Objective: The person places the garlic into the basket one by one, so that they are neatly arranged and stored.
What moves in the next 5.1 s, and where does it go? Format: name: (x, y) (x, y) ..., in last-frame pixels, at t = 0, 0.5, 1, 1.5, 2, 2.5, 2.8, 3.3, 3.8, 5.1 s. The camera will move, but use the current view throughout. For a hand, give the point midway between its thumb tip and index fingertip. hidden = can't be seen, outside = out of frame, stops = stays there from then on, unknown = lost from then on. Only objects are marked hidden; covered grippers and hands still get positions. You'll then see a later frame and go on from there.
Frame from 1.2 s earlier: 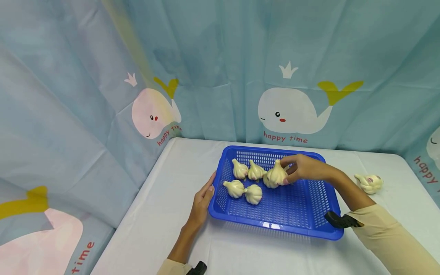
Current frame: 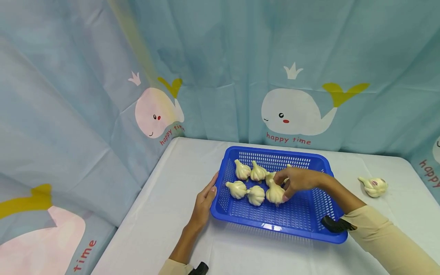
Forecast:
right hand: (273, 194) (273, 195) (273, 194) (275, 187) (284, 174) (305, 167) (323, 165) (350, 169) (374, 174) (378, 184)

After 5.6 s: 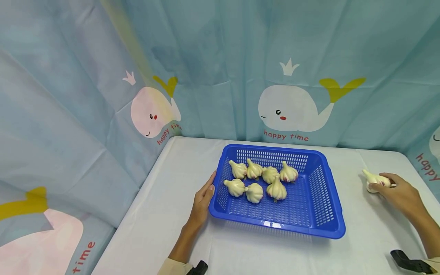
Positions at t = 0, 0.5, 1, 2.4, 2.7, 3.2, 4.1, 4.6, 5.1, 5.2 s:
white garlic bulb with purple mark: (376, 182) (369, 178) (356, 169) (334, 154) (326, 151) (318, 148) (301, 145) (291, 152) (287, 164) (288, 166)
right hand: (380, 180) (370, 176) (356, 168) (334, 152) (328, 149) (318, 146) (300, 144) (288, 151) (285, 166) (285, 168)

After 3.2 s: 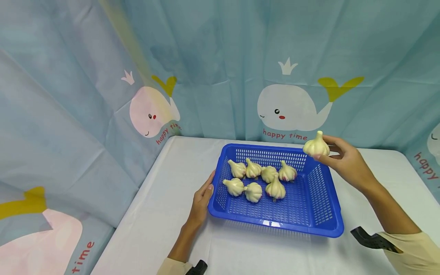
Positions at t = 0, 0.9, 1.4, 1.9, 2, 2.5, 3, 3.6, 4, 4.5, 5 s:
white garlic bulb with purple mark: (316, 147) (300, 144) (289, 151) (286, 162) (286, 165) (289, 174) (292, 178) (293, 185) (294, 186) (293, 189) hidden
right hand: (317, 146) (298, 143) (287, 151) (284, 165) (284, 167) (287, 175) (290, 180) (291, 188) stops

